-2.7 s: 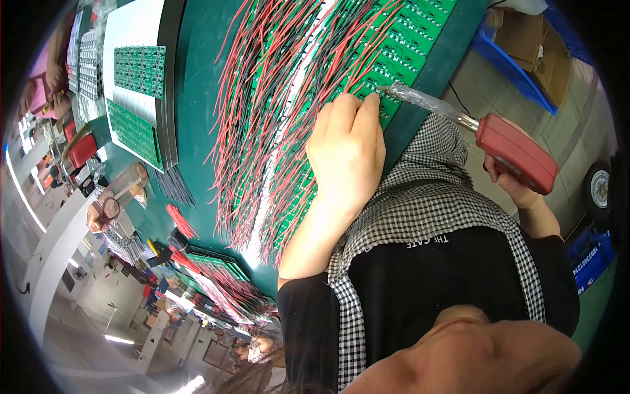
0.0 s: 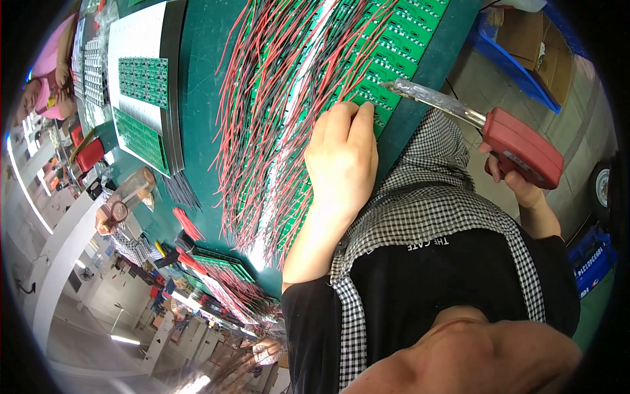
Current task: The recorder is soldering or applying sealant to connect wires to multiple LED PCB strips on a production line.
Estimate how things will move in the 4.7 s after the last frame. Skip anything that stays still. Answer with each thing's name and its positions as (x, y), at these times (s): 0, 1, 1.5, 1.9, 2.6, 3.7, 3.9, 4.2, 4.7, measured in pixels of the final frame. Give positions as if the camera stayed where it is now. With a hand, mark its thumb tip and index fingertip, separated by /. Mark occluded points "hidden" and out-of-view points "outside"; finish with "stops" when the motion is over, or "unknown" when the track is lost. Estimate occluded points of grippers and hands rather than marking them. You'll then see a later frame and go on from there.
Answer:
red soldering gun: (510, 144) (507, 139) (499, 146) (501, 142) (510, 138) hidden hidden (549, 126) (520, 148)

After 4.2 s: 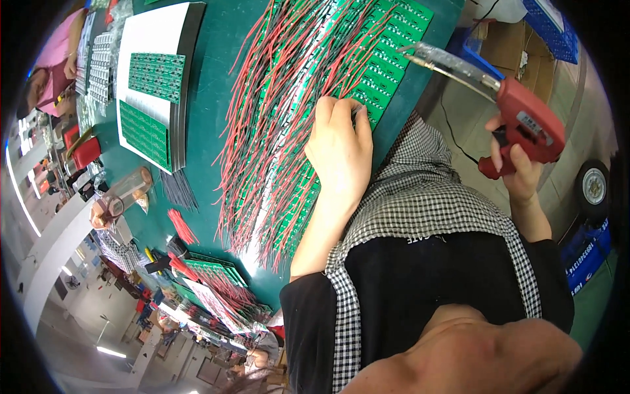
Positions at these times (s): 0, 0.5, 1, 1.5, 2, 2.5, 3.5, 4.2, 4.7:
red soldering gun: (520, 116) (496, 140) (489, 142) (494, 136) (483, 137) (494, 131) (516, 132) (506, 130) (497, 129)
thin black wire: (354, 112) (355, 114) (356, 109) (355, 107) (355, 106) (355, 107) (340, 145) hidden hidden
left hand: (361, 113)/(353, 110) (358, 116)/(356, 109) (361, 112)/(356, 112) (361, 113)/(355, 113) (361, 113)/(356, 113) (361, 113)/(355, 112) (292, 116)/(290, 109) (361, 107)/(363, 91) (366, 112)/(367, 93)
right hand: (518, 147)/(508, 102) (492, 170)/(476, 129) (483, 175)/(468, 146) (492, 169)/(472, 129) (481, 174)/(466, 143) (494, 164)/(475, 122) (515, 165)/(499, 115) unknown

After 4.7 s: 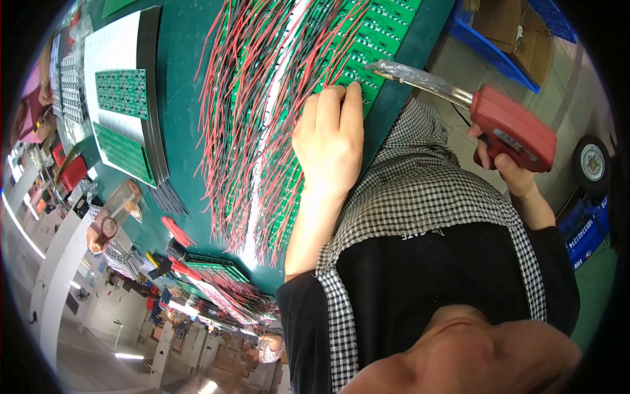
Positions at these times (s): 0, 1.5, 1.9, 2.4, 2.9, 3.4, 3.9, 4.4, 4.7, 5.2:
red soldering gun: (501, 122) (499, 123) (498, 120) (488, 121) (510, 114) (501, 112) (506, 112) (514, 85) (538, 87) (538, 122)
left hand: (351, 106)/(351, 85) (352, 96)/(351, 78) (359, 88)/(360, 72) (355, 87)/(355, 73) (360, 75)/(359, 66) (362, 60)/(355, 60) (364, 57)/(357, 57) (355, 106)/(350, 100) (182, 186)/(176, 187) (166, 182)/(163, 180)
right hand: (501, 161)/(480, 107) (490, 161)/(474, 122) (492, 154)/(478, 117) (478, 159)/(476, 94) (505, 150)/(486, 108) (493, 150)/(480, 118) (493, 148)/(481, 103) (510, 112)/(495, 78) (529, 107)/(518, 74) (531, 149)/(528, 105)

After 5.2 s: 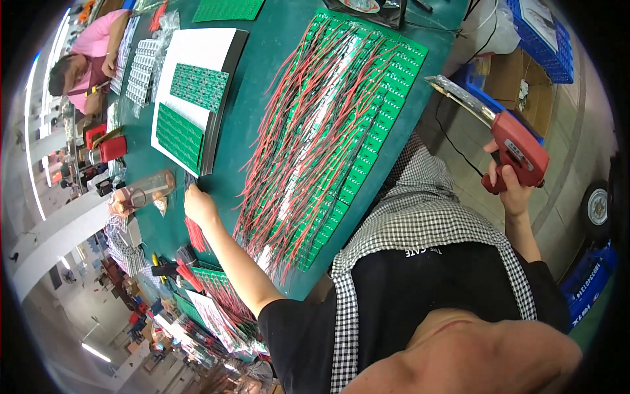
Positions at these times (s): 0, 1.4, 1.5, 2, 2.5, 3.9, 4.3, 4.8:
red soldering gun: (511, 144) (486, 133) (466, 136) (453, 142) (495, 126) (491, 128) (487, 133) (496, 125)
small bunch of black wires: (190, 183) (373, 172) (400, 166) (418, 155) (394, 91) hidden hidden hidden
left hand: (198, 192)/(195, 190) (362, 183)/(365, 174) (391, 177)/(394, 170) (415, 159)/(417, 153) (384, 108)/(387, 91) (384, 115)/(384, 96) stops
right hand: (507, 166)/(503, 133) (475, 149)/(482, 111) (464, 158)/(466, 115) (456, 170)/(459, 119) (488, 151)/(479, 119) (487, 149)/(474, 114) (481, 157)/(474, 113) (491, 150)/(477, 117)

